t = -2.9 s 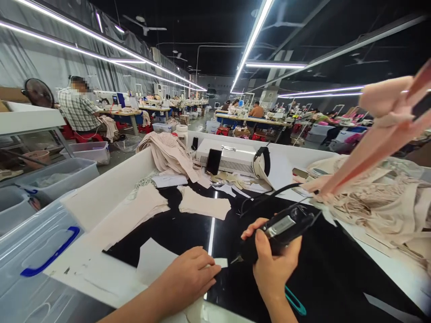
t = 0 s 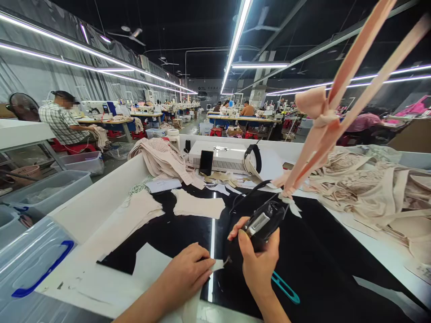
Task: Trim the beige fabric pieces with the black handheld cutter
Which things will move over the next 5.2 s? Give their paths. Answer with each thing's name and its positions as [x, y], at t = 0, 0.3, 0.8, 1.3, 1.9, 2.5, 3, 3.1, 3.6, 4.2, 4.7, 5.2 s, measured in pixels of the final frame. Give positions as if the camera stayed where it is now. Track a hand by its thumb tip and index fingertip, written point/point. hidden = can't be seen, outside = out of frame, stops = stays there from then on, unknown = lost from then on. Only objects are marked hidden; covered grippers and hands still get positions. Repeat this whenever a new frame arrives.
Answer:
black handheld cutter: [263, 224] [260, 225] [261, 223] [259, 225] [259, 225] [248, 224] [253, 225] [253, 226] [253, 231] [258, 232] [257, 239] [255, 248]
beige fabric piece: [170, 275] [169, 276] [169, 276] [170, 277] [170, 277] [170, 277] [170, 277] [170, 277] [170, 277] [171, 277] [172, 275] [179, 259]
left hand: [209, 269]/[217, 266] [205, 264]/[213, 260] [204, 270]/[211, 269] [204, 270]/[205, 278] [203, 275]/[212, 275] [206, 275]/[213, 275] [204, 274]/[211, 276] [204, 273]/[212, 275] [204, 274]/[209, 278] [203, 273]/[209, 277] [184, 279]/[198, 276] [190, 266]/[200, 266]
right hand: [239, 227]/[252, 222] [238, 226]/[251, 219] [238, 224]/[251, 222] [236, 225]/[249, 224] [236, 224]/[252, 225] [227, 224]/[239, 218] [233, 223]/[248, 218] [233, 223]/[247, 219] [231, 231]/[246, 220] [237, 230]/[252, 223] [235, 236]/[251, 232] [231, 243]/[250, 240]

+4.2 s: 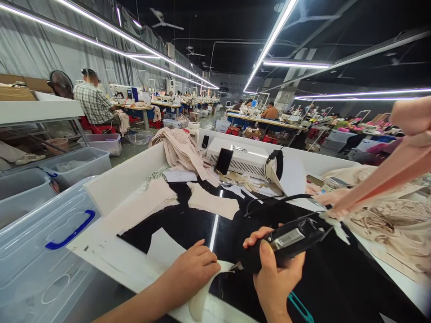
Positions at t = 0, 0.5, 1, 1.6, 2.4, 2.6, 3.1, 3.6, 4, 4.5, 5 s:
black handheld cutter: [286, 242] [285, 250] [283, 258] [283, 264] [282, 266] [283, 256] [270, 238] [262, 230] [255, 226] [256, 227] [250, 223]
beige fabric piece: [181, 263] [182, 261] [190, 248] [190, 250] stops
left hand: [212, 267]/[219, 272] [193, 268]/[207, 269] [201, 257]/[210, 260] [202, 257]/[208, 263] outside/[221, 273] outside/[220, 274] outside/[220, 274] outside/[220, 275] outside/[220, 275] [211, 319]/[216, 275] [210, 317]/[216, 275]
right hand: [261, 235]/[278, 232] [259, 240]/[278, 240] [255, 247]/[277, 249] [252, 252]/[275, 253] [251, 253]/[280, 246] [254, 243]/[279, 238] [244, 232]/[259, 231] [239, 224]/[253, 223] [233, 221]/[247, 219] [233, 223]/[247, 221] [230, 217]/[244, 216]

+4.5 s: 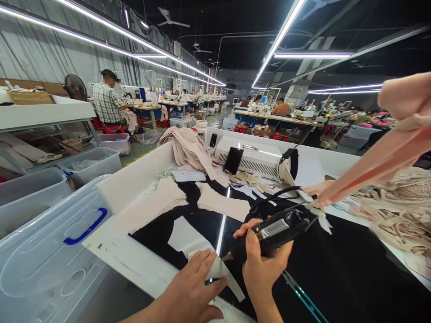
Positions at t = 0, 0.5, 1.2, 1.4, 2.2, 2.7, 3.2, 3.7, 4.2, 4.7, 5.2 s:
black handheld cutter: [274, 233] [267, 229] [284, 235] [296, 254] [289, 260] [292, 262] [293, 260] [283, 245] [279, 239] [278, 239] [274, 238]
beige fabric piece: [202, 252] [202, 252] [200, 253] [198, 256] [192, 261] stops
left hand: outside/[227, 280] outside/[228, 279] [188, 263]/[203, 259] [200, 273]/[200, 267] [223, 284]/[223, 293] [218, 277]/[225, 279] [219, 279]/[223, 279] [219, 280]/[223, 281] [220, 285]/[224, 281] stops
right hand: [247, 227]/[263, 226] [243, 221]/[260, 220] [252, 231]/[274, 223] [265, 244]/[288, 231] [260, 251]/[281, 239] [261, 251]/[281, 239] [263, 250]/[282, 237] [255, 237]/[275, 225] [251, 233]/[272, 220] [249, 230]/[270, 219] [246, 230]/[267, 221]

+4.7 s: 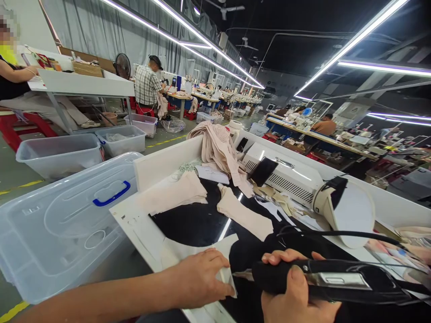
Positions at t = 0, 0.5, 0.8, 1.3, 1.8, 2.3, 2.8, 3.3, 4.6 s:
black handheld cutter: [327, 282] [320, 278] [332, 298] [327, 300] [313, 281] [302, 268] [305, 274] [310, 280] [297, 254]
beige fabric piece: [203, 257] [203, 259] [205, 280] [210, 279] [209, 277] [209, 278] [211, 284] stops
left hand: [227, 297]/[233, 294] [226, 294]/[232, 293] [231, 314]/[230, 300] [216, 291]/[224, 289] [214, 290]/[222, 288] [216, 292]/[227, 288] [227, 268]/[229, 273] [214, 278]/[223, 273] [214, 286]/[222, 276]
right hand: [286, 257]/[315, 254] [283, 255]/[311, 254] [292, 275]/[318, 269] [286, 275]/[311, 273] [279, 261]/[300, 259] [272, 250]/[290, 250] [273, 256]/[294, 256] [275, 259]/[297, 259] [269, 237]/[290, 239]

